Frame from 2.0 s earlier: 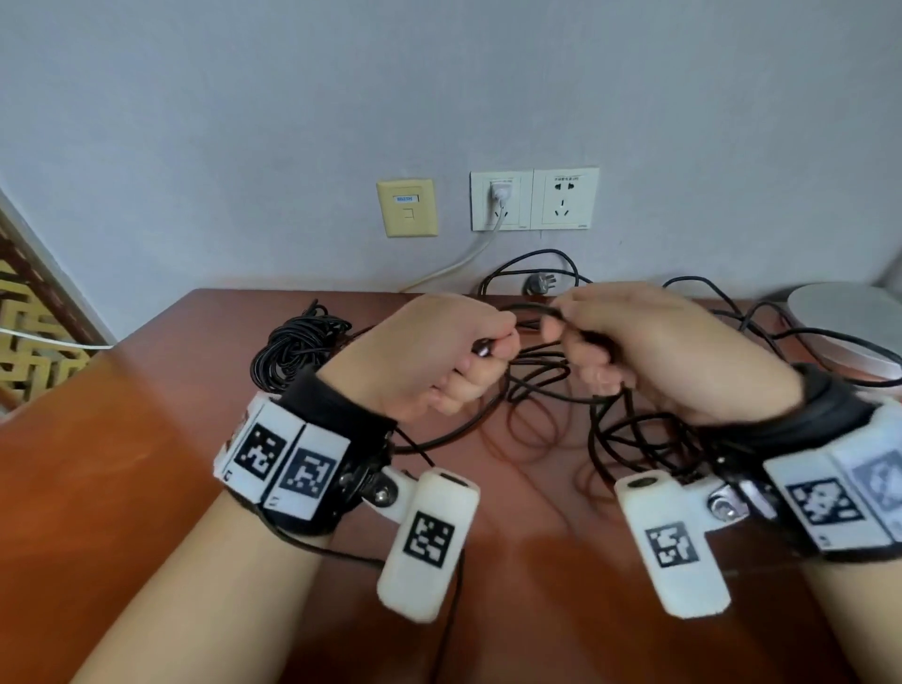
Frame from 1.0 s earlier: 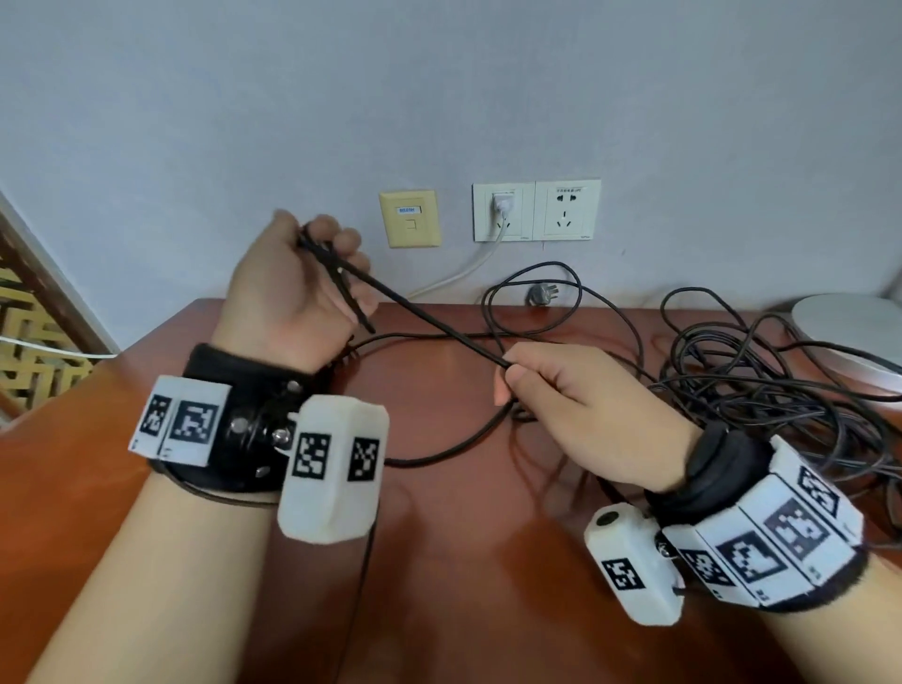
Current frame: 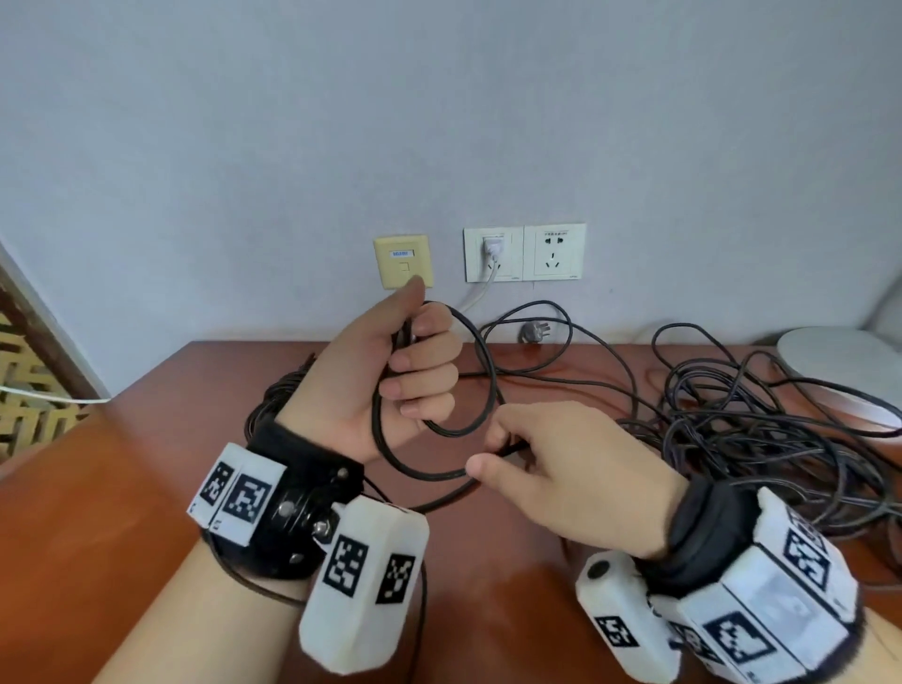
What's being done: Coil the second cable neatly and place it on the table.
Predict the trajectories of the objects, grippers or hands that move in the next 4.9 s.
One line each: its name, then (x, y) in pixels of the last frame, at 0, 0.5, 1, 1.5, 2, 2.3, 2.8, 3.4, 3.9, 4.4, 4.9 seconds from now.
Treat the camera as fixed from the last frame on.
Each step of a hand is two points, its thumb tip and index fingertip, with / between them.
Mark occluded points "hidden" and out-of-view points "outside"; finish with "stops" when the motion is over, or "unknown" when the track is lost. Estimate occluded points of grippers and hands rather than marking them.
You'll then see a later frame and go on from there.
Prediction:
long black cable: (458, 430) (455, 405) (365, 379) (321, 367) (313, 361) (353, 386) (492, 398) (400, 370) (493, 379) (456, 346) (361, 325)
left hand: (435, 278)/(428, 330) (449, 283)/(459, 348) (247, 246)/(269, 289) (170, 219)/(191, 272) (165, 205)/(190, 264) (258, 214)/(278, 269) (490, 322)/(438, 407) (317, 217)/(334, 297) (491, 339)/(452, 408) (445, 318)/(447, 350) (310, 273)/(332, 274)
right hand: (464, 464)/(491, 456) (457, 428)/(495, 456) (504, 403)/(528, 444) (515, 425)/(542, 430) (468, 441)/(457, 378) (457, 412)/(465, 442) (529, 374)/(513, 389) (486, 409)/(497, 369) (521, 365)/(510, 397) (531, 349)/(512, 374) (559, 321)/(548, 353)

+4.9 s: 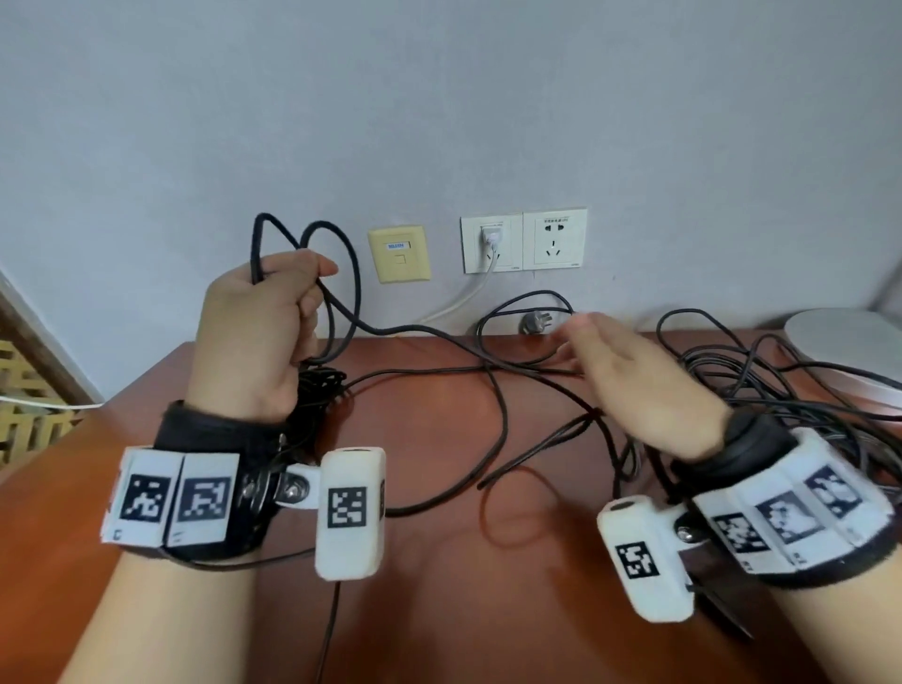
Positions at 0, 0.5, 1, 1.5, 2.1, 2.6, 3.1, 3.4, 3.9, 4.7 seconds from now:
long black cable: (359, 322) (423, 335) (481, 344) (499, 342) (501, 315) (490, 339) (355, 319) (349, 321) (342, 322) (453, 365)
left hand: (302, 268)/(327, 268) (402, 287)/(427, 295) (468, 293)/(497, 318) (453, 276)/(517, 329) (455, 290)/(449, 332) (369, 254)/(388, 324) (199, 221)/(215, 287) (163, 214)/(198, 283) (160, 199)/(205, 280) (355, 224)/(367, 311)
right hand: (567, 312)/(555, 345) (524, 358)/(506, 327) (491, 375)/(493, 390) (532, 330)/(528, 379) (488, 376)/(494, 426) (489, 389)/(510, 434) (501, 412)/(500, 347) (482, 505)/(519, 456) (527, 391)/(545, 338) (442, 423)/(457, 392)

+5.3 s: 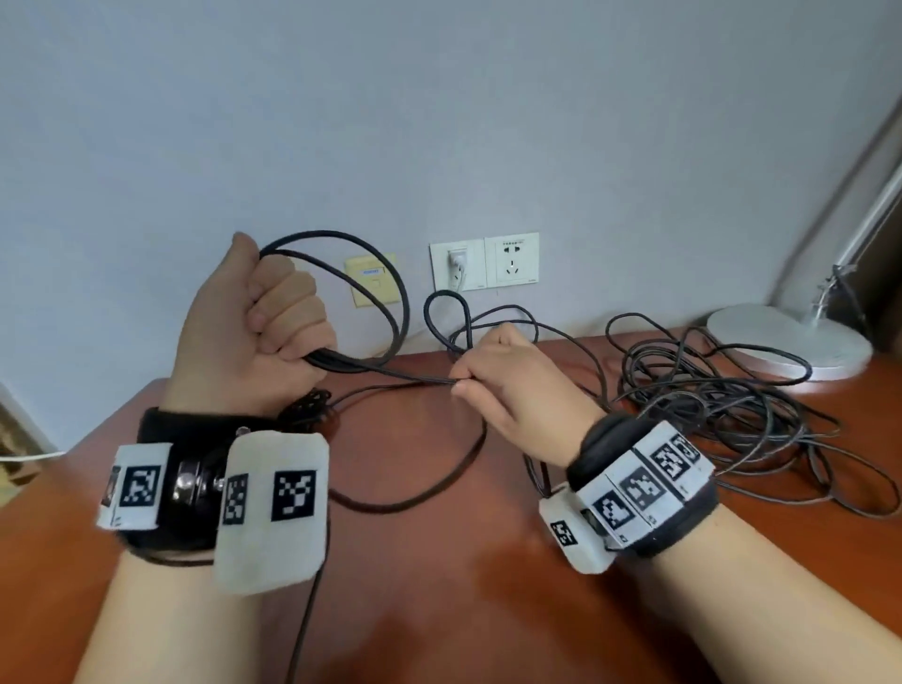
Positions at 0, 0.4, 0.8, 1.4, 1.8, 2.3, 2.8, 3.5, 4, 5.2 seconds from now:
long black cable: (388, 353) (388, 351) (434, 362) (488, 350) (481, 329) (450, 354) (443, 356) (476, 370) (448, 387) (476, 366)
left hand: (261, 228)/(263, 293) (247, 207)/(248, 293) (304, 204)/(302, 303) (442, 271)/(420, 343) (439, 287)/(476, 358) (338, 247)/(362, 317) (378, 253)/(354, 329) (443, 295)/(425, 337) (445, 306)/(399, 329) (504, 322)/(530, 316)
right hand: (451, 383)/(454, 390) (487, 393)/(450, 361) (516, 347)/(525, 328) (515, 315)/(512, 331) (490, 339)/(501, 355) (449, 396)/(453, 417) (456, 363)/(470, 376) (490, 313)/(506, 355) (474, 321)/(475, 364) (446, 395)/(465, 428)

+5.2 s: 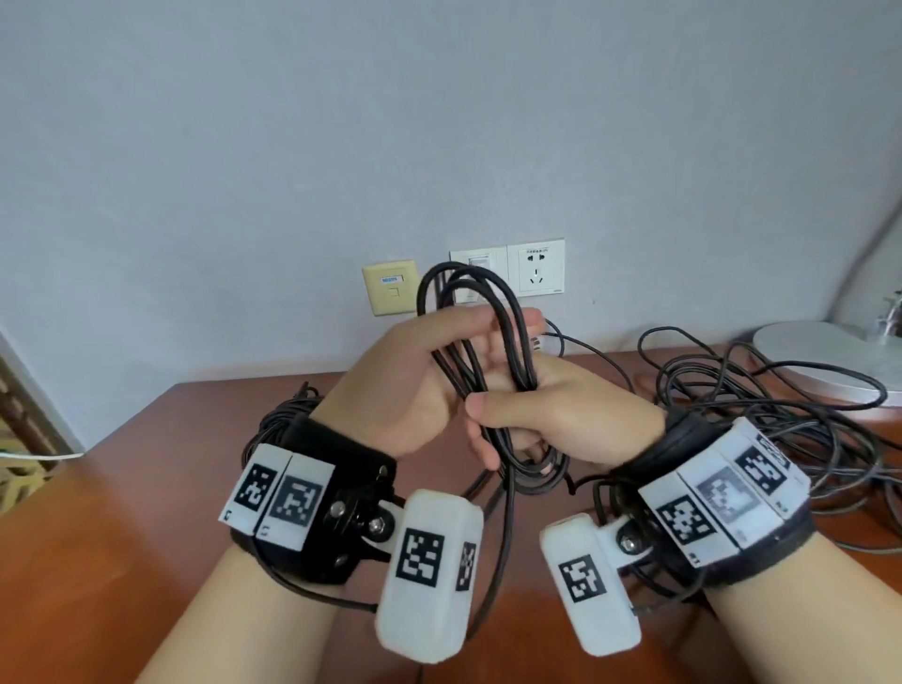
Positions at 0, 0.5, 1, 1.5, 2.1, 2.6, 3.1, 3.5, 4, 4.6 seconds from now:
long black cable: (486, 374) (453, 380) (417, 355) (403, 356) (218, 327) (259, 319) (237, 320) (339, 321) (347, 324) (352, 322)
left hand: (517, 323)/(549, 319) (463, 297)/(486, 272) (381, 252)/(402, 258) (371, 306)/(377, 275) unknown
right hand: (452, 405)/(472, 443) (460, 460)/(466, 443) (447, 410)/(473, 400) (414, 436)/(469, 379) (496, 374)/(540, 410) (434, 401)/(422, 432) (500, 345)/(507, 325) (549, 262)/(543, 301) (516, 354)/(561, 386) (512, 322)/(543, 315)

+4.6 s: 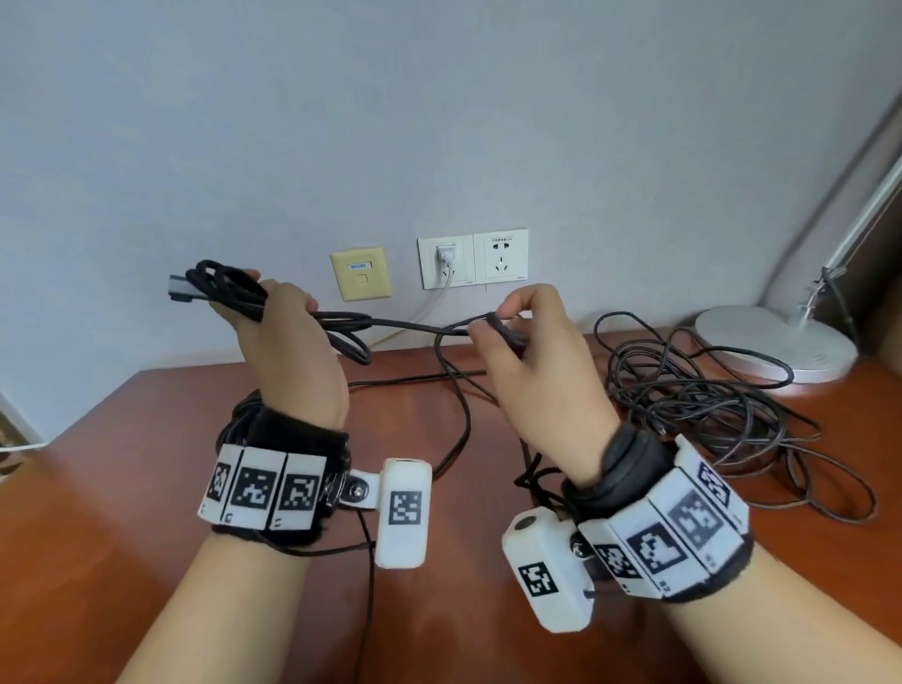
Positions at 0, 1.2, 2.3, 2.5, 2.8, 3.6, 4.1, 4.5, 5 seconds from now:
long black cable: (324, 322) (379, 339) (419, 368) (397, 360) (374, 362) (379, 362) (457, 392) (440, 389) (414, 373)
left hand: (299, 303)/(265, 273) (375, 326)/(339, 285) (437, 349)/(434, 298) (388, 359)/(378, 299) (362, 356)/(342, 300) (390, 358)/(370, 298) (473, 366)/(460, 348) (435, 351)/(441, 357) (422, 346)/(417, 319)
right hand: (473, 321)/(501, 314) (526, 303)/(534, 325) (525, 284)/(517, 330) (519, 287)/(518, 335) (486, 327)/(502, 375) (457, 379)/(453, 416) (486, 287)/(473, 321) (465, 319)/(473, 332) (439, 390)/(471, 438)

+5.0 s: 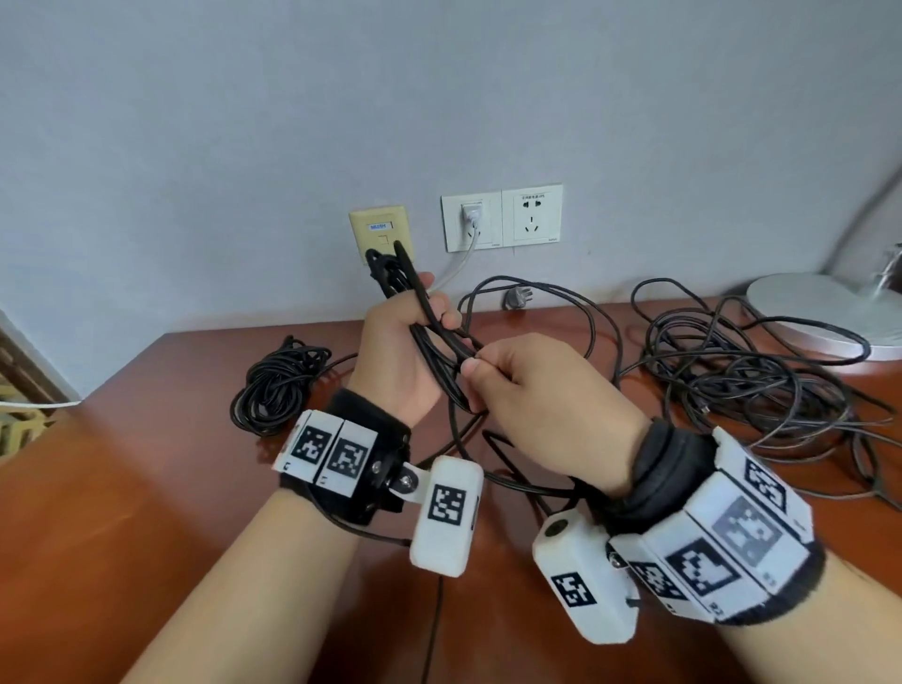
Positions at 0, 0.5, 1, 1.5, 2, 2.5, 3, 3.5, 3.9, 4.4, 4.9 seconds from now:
long black cable: (434, 338) (445, 313) (247, 275) (385, 301) (485, 342) (341, 285) (289, 294) (399, 300) (410, 300) (476, 349) (416, 323)
left hand: (444, 309)/(438, 280) (487, 334)/(482, 273) (244, 259)/(217, 232) (386, 334)/(430, 257) (498, 388)/(510, 378) (361, 297)/(359, 242) (294, 292)/(284, 260) (416, 333)/(425, 292) (456, 342)/(452, 292) (484, 292)/(537, 309) (406, 271)/(425, 266)
right hand: (461, 358)/(496, 411) (461, 363)/(485, 419) (445, 372)/(447, 401) (505, 348)/(527, 376) (492, 325)/(496, 340) (544, 384)/(531, 340) (526, 333)/(555, 316) (489, 326)/(490, 238) (526, 272)/(559, 330) (489, 298)/(472, 300) (471, 355)/(475, 265)

